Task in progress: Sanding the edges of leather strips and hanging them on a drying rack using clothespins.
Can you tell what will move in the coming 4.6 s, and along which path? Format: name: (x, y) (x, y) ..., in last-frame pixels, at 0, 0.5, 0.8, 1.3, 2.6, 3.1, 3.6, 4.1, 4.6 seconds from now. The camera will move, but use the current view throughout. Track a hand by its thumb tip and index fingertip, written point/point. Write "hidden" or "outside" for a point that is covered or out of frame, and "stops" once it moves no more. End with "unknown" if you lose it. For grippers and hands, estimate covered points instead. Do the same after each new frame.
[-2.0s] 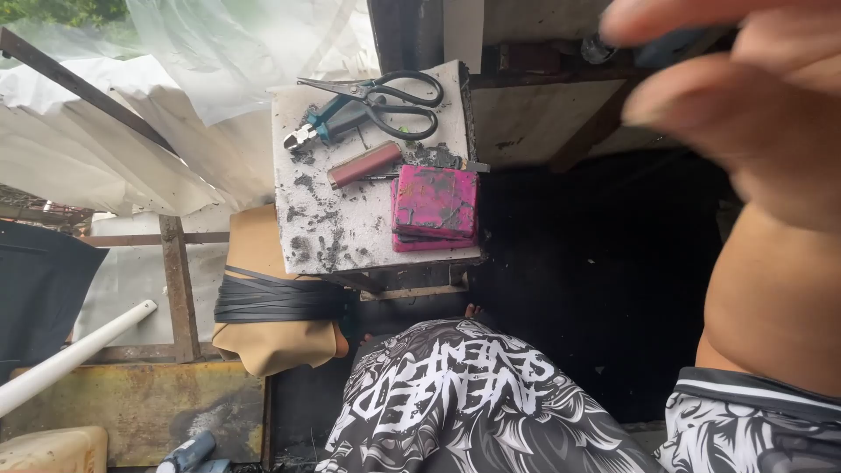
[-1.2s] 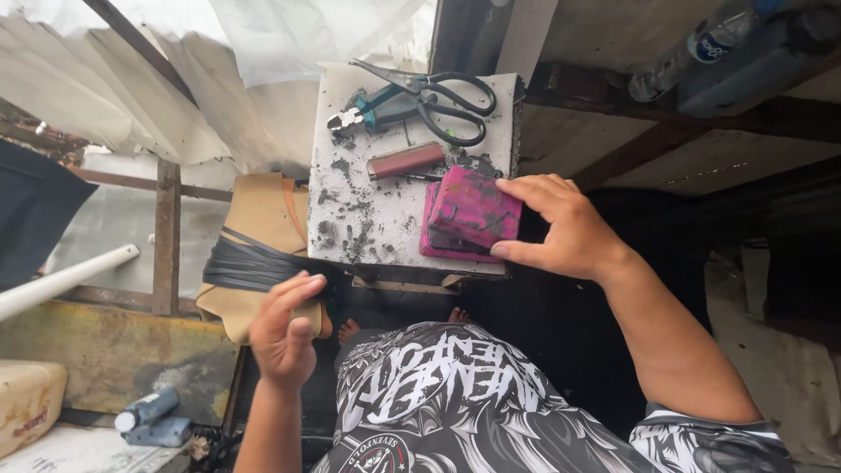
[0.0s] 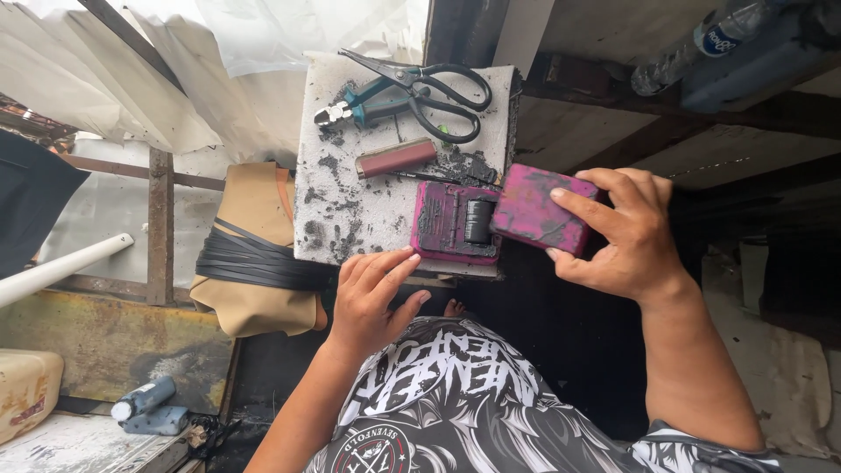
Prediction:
pink paint-stained box lid: (544, 210) (534, 120) (416, 99) (406, 108) stops
black leather strip: hidden hidden hidden hidden hidden hidden hidden (281, 344) (408, 353)
left hand: (425, 289)/(419, 258) (416, 299)/(412, 275) (404, 317)/(402, 299) (377, 327)/(374, 307) (272, 276)/(263, 281) (245, 276)/(241, 258) (255, 268)/(252, 262) (269, 348)/(266, 341) (355, 353)/(352, 350)
right hand: (551, 246)/(557, 196) (540, 168)/(560, 102) (438, 141)/(429, 84) (499, 118)/(490, 102) (516, 352)/(516, 351) (485, 438)/(488, 431) (440, 385)/(438, 374) (302, 349)/(291, 331) (469, 354)/(462, 349)

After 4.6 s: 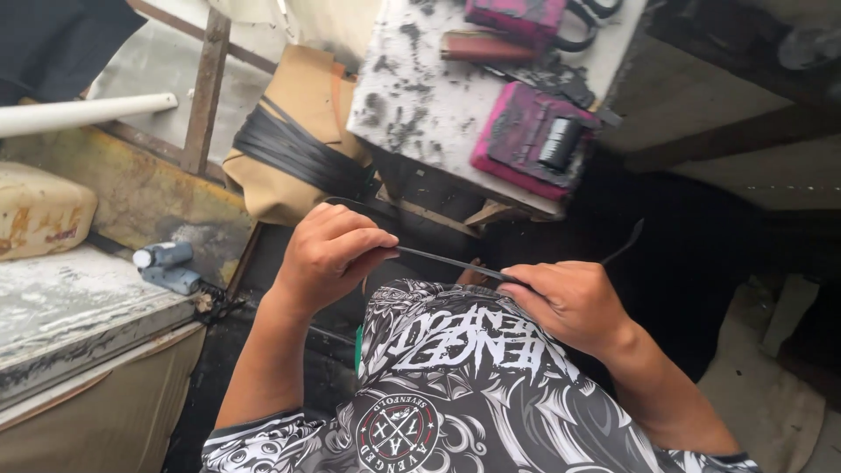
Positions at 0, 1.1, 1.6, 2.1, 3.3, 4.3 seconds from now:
reddish-brown sandpaper block: (486, 47) (486, 47) (459, 49) (461, 47) (476, 178) (425, 181)
black leather strip: (449, 261) (416, 177) (367, 159) (354, 201) (383, 217) (362, 232)
left hand: (396, 244)/(393, 240) (340, 87)/(348, 56) (349, 154)/(335, 104) (335, 192)/(326, 131) (371, 207)/(356, 147) (356, 235)/(343, 146)
right hand: (511, 282)/(504, 276) (486, 271)/(493, 264) (472, 78)/(479, 51) (442, 81)/(455, 20) (488, 180)/(454, 142) (429, 215)/(432, 161)

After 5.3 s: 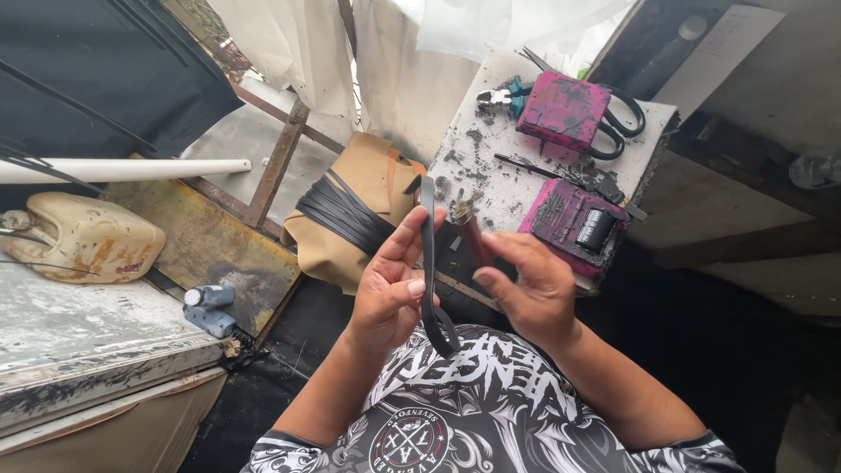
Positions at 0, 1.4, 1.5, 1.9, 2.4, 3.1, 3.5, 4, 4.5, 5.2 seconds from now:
reddish-brown sandpaper block: (473, 236) (472, 263) (493, 256) (506, 244) (467, 256) (537, 222) (541, 235) (457, 298) (437, 299) (633, 223)
black leather strip: (428, 282) (445, 290) (438, 281) (422, 288) (442, 303) (447, 282) (428, 285) (461, 264) (454, 258) (450, 253)
left hand: (425, 288)/(422, 211) (435, 323)/(446, 242) (428, 306)/(437, 241) (419, 310)/(418, 223) (438, 310)/(454, 235) (433, 306)/(447, 258) (420, 299)/(425, 236) (440, 301)/(454, 240) (429, 306)/(449, 243) (433, 309)/(439, 251)
right hand: (477, 276)/(485, 239) (484, 295)/(482, 275) (500, 281)/(501, 256) (511, 278)/(519, 245) (477, 299)/(476, 281) (545, 256)/(549, 229) (551, 273)/(560, 241) (482, 308)/(482, 292) (461, 313)/(458, 300) (629, 247)/(638, 220)

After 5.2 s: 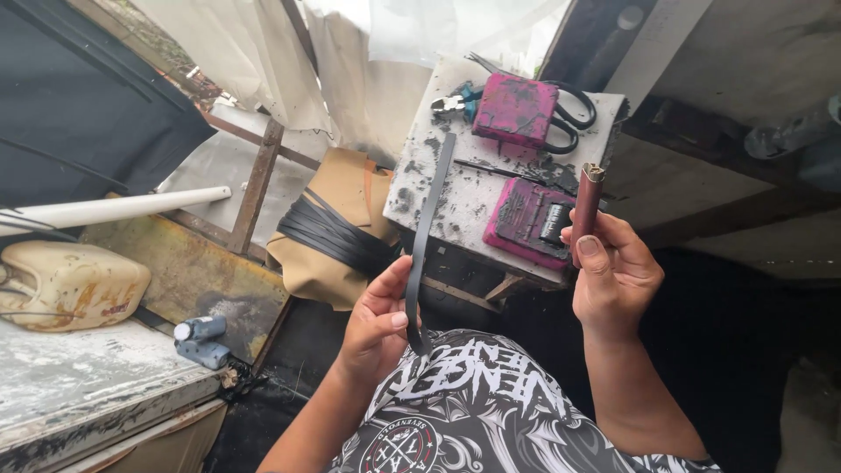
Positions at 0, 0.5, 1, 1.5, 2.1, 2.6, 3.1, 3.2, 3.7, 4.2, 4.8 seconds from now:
pink paint-stained box lid: (515, 110) (515, 110) (533, 110) (553, 114) stops
reddish-brown sandpaper block: (586, 214) (615, 123) (558, 114) (476, 254) (414, 300) (470, 249) (455, 259) (453, 258) (461, 284) (458, 258) (481, 288)
black leather strip: (417, 263) (419, 247) (418, 257) (430, 256) (436, 264) (426, 264) (435, 247) (435, 246) (433, 236) (435, 232) (403, 220)
left hand: (403, 321)/(406, 261) (406, 300)/(413, 277) (406, 299)/(414, 256) (411, 302)/(423, 254) (416, 317)/(427, 270) (416, 317)/(419, 263) (439, 297)/(422, 242) (441, 290)/(421, 237) (444, 279)/(423, 227) (447, 291)/(425, 236) (405, 264)/(390, 210)
right hand: (584, 239)/(591, 211) (611, 149)/(617, 110) (536, 146)/(566, 92) (474, 276)/(488, 223) (433, 308)/(431, 286) (481, 259)/(470, 241) (461, 281)/(463, 250) (451, 295)/(461, 255) (456, 312)/(468, 272) (453, 298)/(467, 262) (478, 328)/(487, 263)

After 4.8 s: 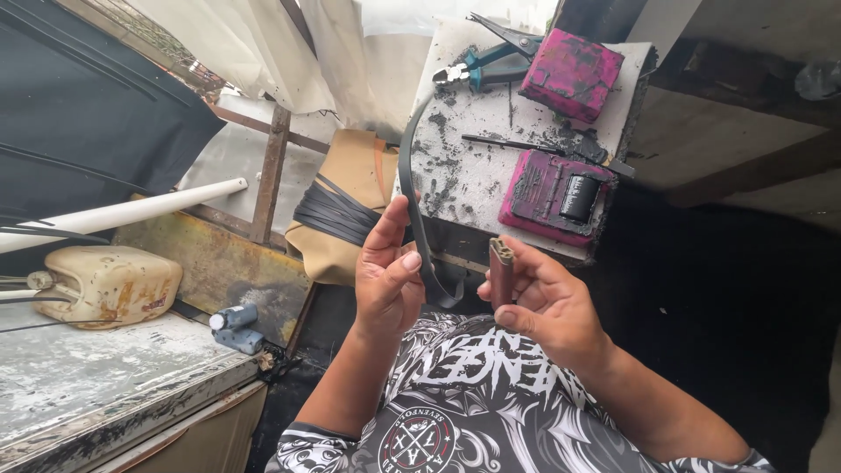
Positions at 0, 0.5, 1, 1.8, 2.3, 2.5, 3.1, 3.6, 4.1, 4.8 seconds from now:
reddish-brown sandpaper block: (501, 276) (503, 265) (496, 265) (516, 284) (490, 265) (486, 249) (431, 261) (392, 296) (395, 322) (412, 277)
black leather strip: (413, 210) (423, 210) (413, 212) (391, 217) (419, 190) (439, 204) (404, 322) (385, 357) (396, 359) (400, 351)
left hand: (418, 256)/(399, 200) (430, 256)/(413, 208) (437, 272)/(420, 235) (417, 282)/(396, 235) (447, 290)/(453, 271) (477, 321)/(481, 310) (391, 315)/(386, 275) (377, 335)/(372, 275) (391, 339)/(392, 271) (397, 336)/(401, 264)
right hand: (499, 318)/(505, 249) (515, 280)/(484, 255) (523, 323)/(498, 226) (511, 288)/(488, 283) (482, 274)/(474, 255) (485, 251)/(485, 222) (451, 270)/(432, 231) (417, 318)/(401, 276) (417, 346)/(406, 318) (437, 302)/(428, 279)

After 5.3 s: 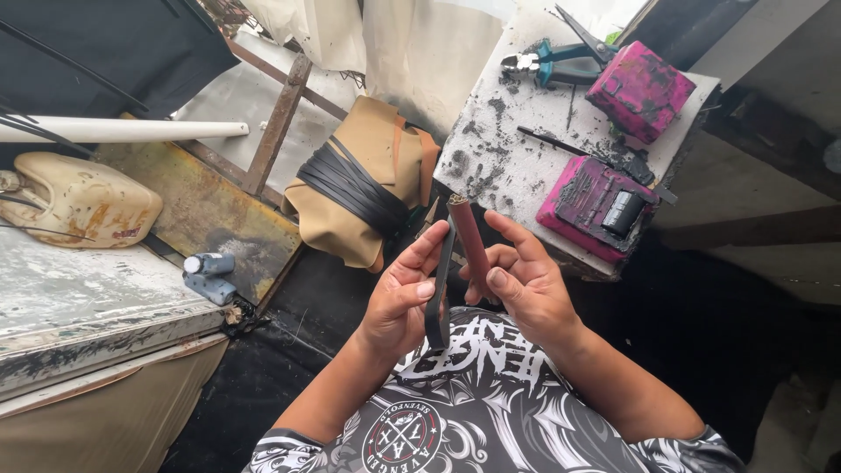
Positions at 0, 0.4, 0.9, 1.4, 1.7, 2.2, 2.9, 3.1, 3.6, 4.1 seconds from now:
reddish-brown sandpaper block: (472, 247) (470, 265) (473, 264) (482, 263) (499, 251) (468, 260) (454, 311) (475, 267) (489, 235) (505, 212)
black leather strip: (435, 302) (446, 305) (447, 305) (456, 308) (463, 291) (446, 294) (455, 224) (452, 299) (452, 298) (467, 284)
left hand: (433, 291)/(444, 224) (449, 290)/(459, 224) (448, 289)/(456, 227) (453, 291)/(456, 231) (453, 290)/(453, 243) (441, 286)/(444, 239) (439, 291)/(442, 233) (449, 294)/(454, 238) (451, 294)/(459, 238) (458, 278)/(466, 243)
right hand: (493, 274)/(492, 214) (473, 315)/(473, 242) (476, 321)/(466, 247) (479, 328)/(476, 247) (499, 314)/(503, 226) (457, 332)/(479, 236) (446, 368)/(463, 275) (453, 344)/(477, 254) (472, 293)/(503, 215) (538, 268)/(506, 193)

